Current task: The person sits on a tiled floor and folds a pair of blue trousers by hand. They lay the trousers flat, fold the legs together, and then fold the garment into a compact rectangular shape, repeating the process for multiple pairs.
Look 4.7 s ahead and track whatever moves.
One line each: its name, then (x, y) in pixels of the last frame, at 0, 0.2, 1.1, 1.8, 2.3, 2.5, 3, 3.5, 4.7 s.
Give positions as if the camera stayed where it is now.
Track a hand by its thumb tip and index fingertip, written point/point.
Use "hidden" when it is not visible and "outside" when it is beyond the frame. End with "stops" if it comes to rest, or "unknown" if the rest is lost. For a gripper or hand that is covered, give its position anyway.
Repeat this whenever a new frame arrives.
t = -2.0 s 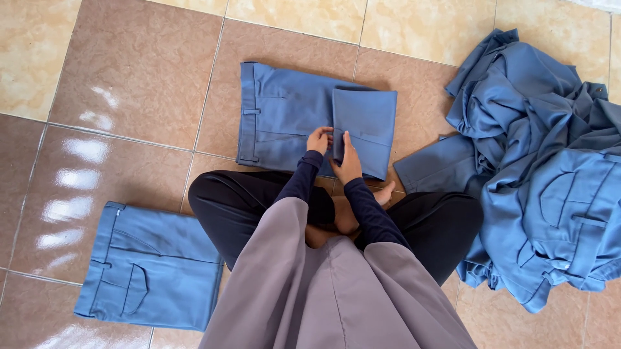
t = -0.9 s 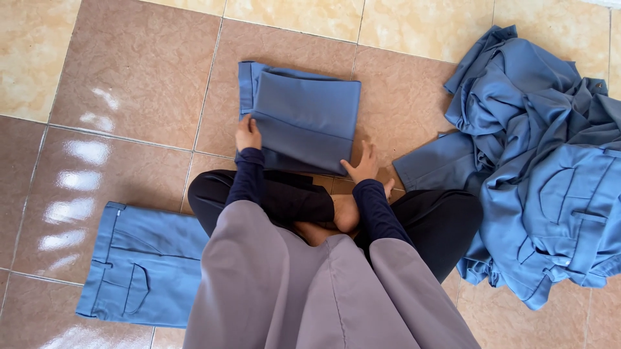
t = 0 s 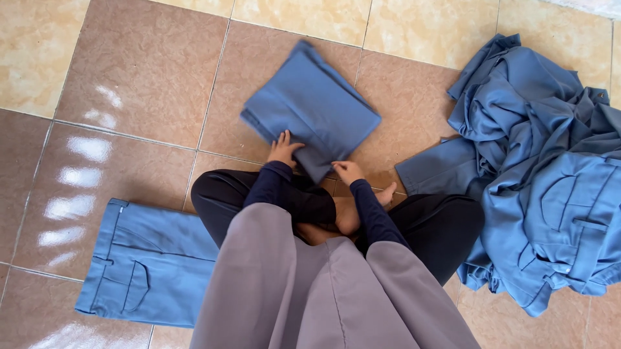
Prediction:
blue trousers: (310, 110) (315, 111) (321, 115) (324, 118) (322, 121) (321, 123) (322, 123) (323, 124) (319, 120)
left hand: (297, 163)/(304, 145) (283, 150)/(287, 139) (298, 151)/(283, 133) (298, 147)/(289, 142) (293, 152)/(278, 150) (293, 162)/(276, 154) (290, 159)/(282, 151) (295, 162)/(285, 155) (297, 122)/(290, 130)
right hand: (333, 164)/(331, 161) (320, 174)/(320, 166) (328, 171)/(339, 153) (356, 159)/(369, 149) (354, 160)/(354, 156) (347, 163)/(351, 162) (354, 154)/(358, 150) (346, 152)/(356, 143) (346, 130)/(359, 133)

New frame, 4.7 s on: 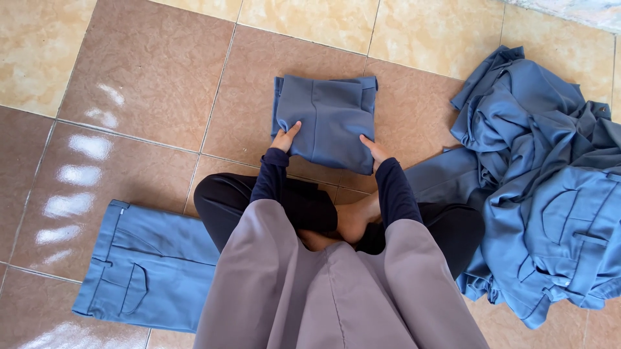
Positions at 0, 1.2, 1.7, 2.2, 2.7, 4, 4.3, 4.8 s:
blue trousers: (325, 121) (323, 124) (324, 123) (320, 130) (320, 132) (325, 130) (324, 129) (370, 86)
left hand: (303, 122)/(295, 130) (303, 129)/(289, 133) (304, 126)/(285, 125) (289, 158)/(275, 151) (290, 170)/(275, 163) (291, 146)/(272, 123) (317, 169)/(304, 139) (356, 150)/(346, 132)
right hand: (353, 131)/(365, 134) (346, 152)/(346, 149) (352, 141)/(349, 144) (345, 165)/(347, 160) (343, 168)/(349, 167) (357, 143)/(374, 141) (349, 148)/(368, 133) (344, 112)/(348, 83)

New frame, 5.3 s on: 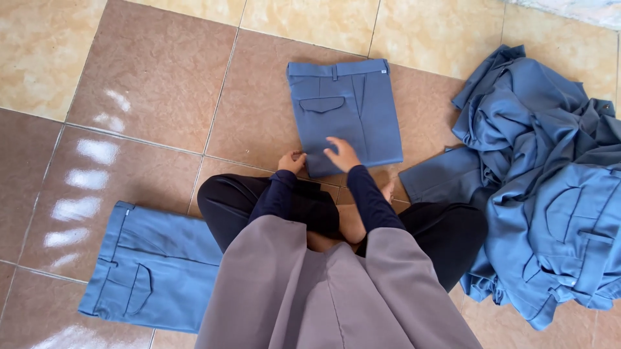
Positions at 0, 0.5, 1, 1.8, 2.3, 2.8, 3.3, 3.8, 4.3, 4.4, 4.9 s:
blue trousers: (345, 116) (336, 118) (328, 129) (329, 129) (331, 130) (330, 130) (330, 129) (330, 142) (337, 146) (337, 146) (335, 137)
left hand: (310, 153)/(302, 151) (294, 154)/(285, 146) (283, 150)/(276, 146) (295, 160)/(284, 157) (299, 161)/(290, 159) (297, 162)/(285, 156) (287, 149)/(276, 147) (297, 153)/(284, 147) (304, 139)/(293, 140) (303, 138)/(293, 140) (292, 128)/(291, 133)
right hand: (324, 149)/(326, 137) (368, 153)/(388, 141) (363, 151)/(366, 145) (356, 163)/(369, 161) (358, 170)/(371, 159) (369, 158)/(373, 156) (376, 151)/(378, 151) (360, 159)/(368, 147) (368, 151)/(379, 149) (369, 148)/(380, 147) (376, 139)/(389, 136)

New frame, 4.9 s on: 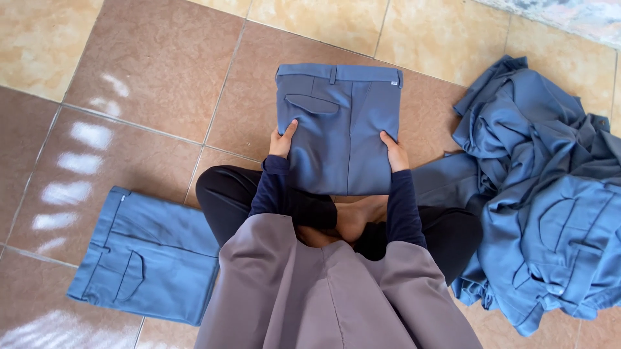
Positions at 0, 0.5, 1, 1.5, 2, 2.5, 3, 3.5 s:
blue trousers: (339, 130) (256, 132) (134, 213) (148, 252) (151, 253) (150, 257) (142, 266) (142, 266)
left hand: (297, 118)/(295, 123) (200, 144)/(205, 155) (80, 261)/(95, 269) (140, 284)/(154, 290) (147, 294)/(143, 297) (162, 292)/(158, 301) (162, 271)/(137, 280) unknown
right hand: (379, 134)/(391, 132) (304, 113)/(317, 101) (174, 174)/(186, 158) (166, 220)/(169, 198) (191, 216)/(183, 194) (192, 226)/(178, 199) (165, 248)/(155, 227) (168, 247)/(158, 225)

